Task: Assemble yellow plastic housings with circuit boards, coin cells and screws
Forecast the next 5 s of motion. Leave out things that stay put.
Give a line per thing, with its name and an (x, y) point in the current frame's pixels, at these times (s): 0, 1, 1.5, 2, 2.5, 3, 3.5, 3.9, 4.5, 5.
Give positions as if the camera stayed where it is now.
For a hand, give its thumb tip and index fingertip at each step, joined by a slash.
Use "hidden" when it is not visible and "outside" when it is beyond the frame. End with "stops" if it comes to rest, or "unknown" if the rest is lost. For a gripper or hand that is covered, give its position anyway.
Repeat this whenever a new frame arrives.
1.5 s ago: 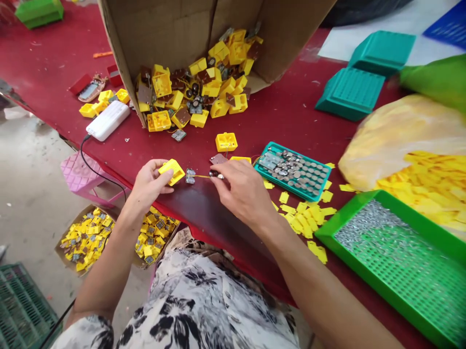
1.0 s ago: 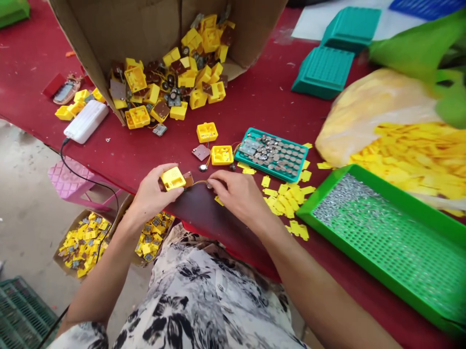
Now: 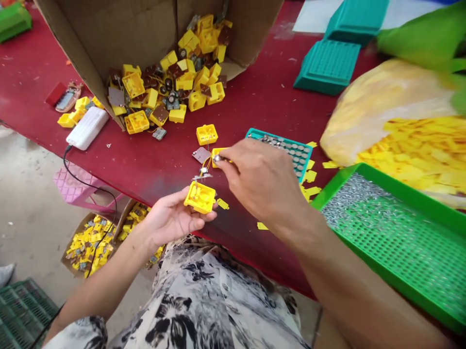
yellow plastic housing: (199, 198) (242, 220) (248, 221) (242, 221) (228, 221) (228, 233) (237, 235) (247, 242) (248, 237) (253, 237)
small circuit board with grey pad: (202, 175) (247, 192) (261, 201) (259, 199) (257, 206) (232, 240) (238, 258) (246, 249) (251, 242) (259, 244)
small round wired buzzer: (217, 158) (249, 222) (252, 226) (248, 226) (246, 232) (244, 238) (242, 244) hidden hidden hidden
left hand: (192, 188)/(209, 194) (248, 204)/(251, 209) (272, 233)/(258, 212) (268, 231)/(251, 211) (257, 225)/(239, 214) (232, 228)/(242, 218) (248, 242)/(251, 220) (249, 241)/(261, 226) (255, 252)/(261, 220) (267, 258)/(274, 225)
right hand: (223, 162)/(217, 165) (256, 226)/(251, 225) (267, 230)/(254, 230) (298, 218)/(291, 211) (263, 207)/(267, 208) (255, 253)/(241, 248) (279, 288)/(242, 266) (275, 255)/(251, 250) (272, 232)/(258, 245) (279, 235)/(262, 239)

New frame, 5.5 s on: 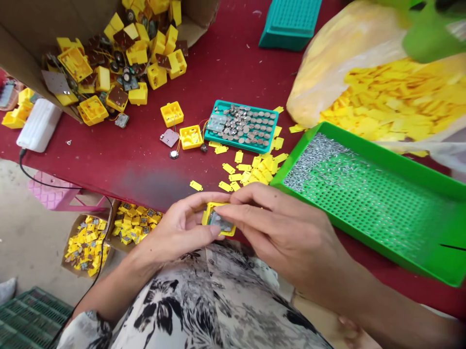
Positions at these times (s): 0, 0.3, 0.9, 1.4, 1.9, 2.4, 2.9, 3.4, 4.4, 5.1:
yellow plastic housing: (219, 219) (217, 215) (233, 198) (280, 206) (260, 205) (241, 207) (245, 208) stops
small circuit board with grey pad: (220, 222) (217, 216) (233, 198) (281, 208) (260, 206) (243, 210) (251, 212) (253, 217) (248, 216) (244, 211)
left hand: (233, 229)/(236, 202) (227, 212)/(228, 195) (242, 197)/(241, 181) (290, 206)/(281, 189) (276, 206)/(264, 190) (237, 229)/(251, 191) (249, 230)/(253, 192) (252, 229)/(257, 197) (248, 235)/(261, 192) (253, 211)/(252, 190)
right hand: (236, 211)/(222, 222) (234, 209)/(220, 211) unknown

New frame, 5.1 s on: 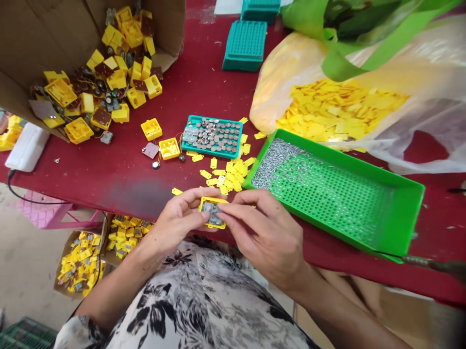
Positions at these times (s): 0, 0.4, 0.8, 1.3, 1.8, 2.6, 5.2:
yellow plastic housing: (213, 212) (215, 204) (243, 207) (263, 210) (265, 208) (264, 206) (264, 236)
small circuit board with grey pad: (213, 213) (215, 204) (243, 208) (263, 211) (264, 209) (264, 207) (264, 237)
grey electric screwdriver: (446, 269) (446, 269) (446, 269) hidden hidden hidden outside
left hand: (219, 213)/(220, 194) (219, 205)/(220, 186) (242, 212)/(244, 191) (270, 209)/(265, 193) (267, 206)/(267, 192) (267, 205)/(266, 190) (264, 240)/(284, 222)

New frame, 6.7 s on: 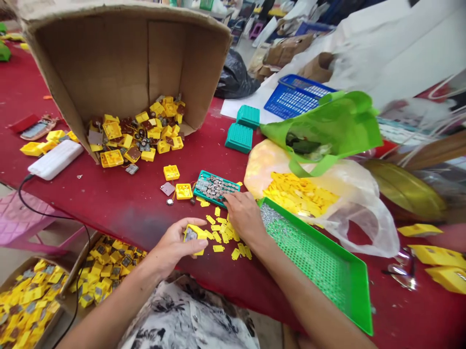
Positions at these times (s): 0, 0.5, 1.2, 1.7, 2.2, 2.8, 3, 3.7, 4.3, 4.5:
yellow plastic housing: (195, 238) (193, 234) (194, 222) (198, 223) (198, 224) (198, 218) stops
silver coin cell: hidden hidden (210, 209) (202, 216) (199, 214) (195, 213) (194, 215) hidden hidden hidden
left hand: (212, 242)/(205, 225) (197, 229)/(193, 217) (189, 213)/(196, 208) (200, 219)/(200, 212) (198, 219)/(201, 212) (194, 212)/(199, 205) (194, 213)/(201, 206) stops
right hand: (226, 200)/(221, 198) (227, 199)/(221, 202) (210, 206)/(207, 206) (205, 216)/(200, 215) (197, 219)/(202, 224) (224, 199)/(218, 200) (222, 198)/(215, 199) (204, 215)/(204, 220) (200, 216)/(206, 218) (203, 215)/(209, 216)

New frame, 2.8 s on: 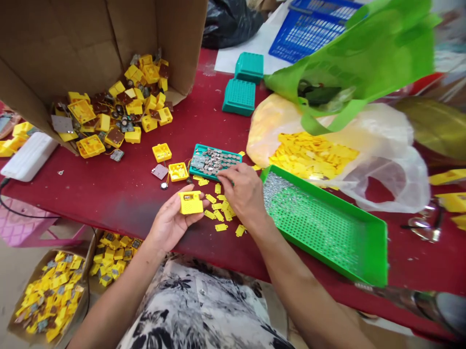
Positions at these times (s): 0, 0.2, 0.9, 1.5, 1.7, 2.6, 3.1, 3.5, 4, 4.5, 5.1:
yellow plastic housing: (191, 203) (191, 205) (194, 204) (193, 205) (192, 205) (206, 211) (208, 221) (181, 213) (184, 214) (201, 211) (199, 214)
small yellow battery cover: hidden hidden hidden hidden hidden hidden hidden hidden (210, 198) (205, 208) (199, 208)
left hand: (185, 197)/(192, 188) (186, 198)/(194, 188) (190, 200)/(194, 188) (189, 201)/(195, 189) (187, 200)/(195, 191) (213, 209)/(212, 198) (216, 216)/(212, 204) (187, 208)/(184, 198) (190, 208)/(188, 199) (214, 217)/(206, 196) (208, 207)/(204, 203)
right hand: (220, 176)/(214, 178) (218, 174)/(211, 177) (198, 199)/(198, 203) (193, 200)/(200, 201) (196, 199)/(204, 198) (205, 223)/(202, 218) (220, 215)/(221, 221) (215, 198)/(212, 199) (210, 193)/(206, 193) (209, 207)/(208, 207) (206, 209)/(202, 212)

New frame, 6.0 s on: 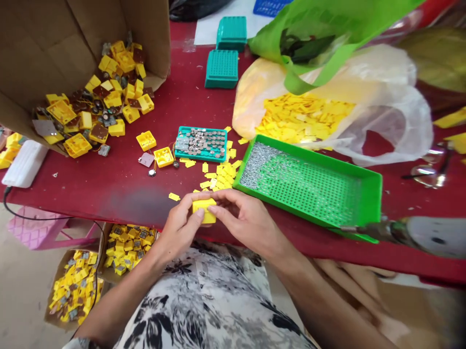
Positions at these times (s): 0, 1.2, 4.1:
yellow plastic housing: (205, 210) (239, 207) (242, 215)
grey electric screwdriver: (426, 235) hidden (408, 198)
small yellow battery cover: (205, 205) (240, 201) (243, 208)
left hand: (207, 210)/(213, 199) (255, 211)/(241, 193) (252, 211)/(249, 203)

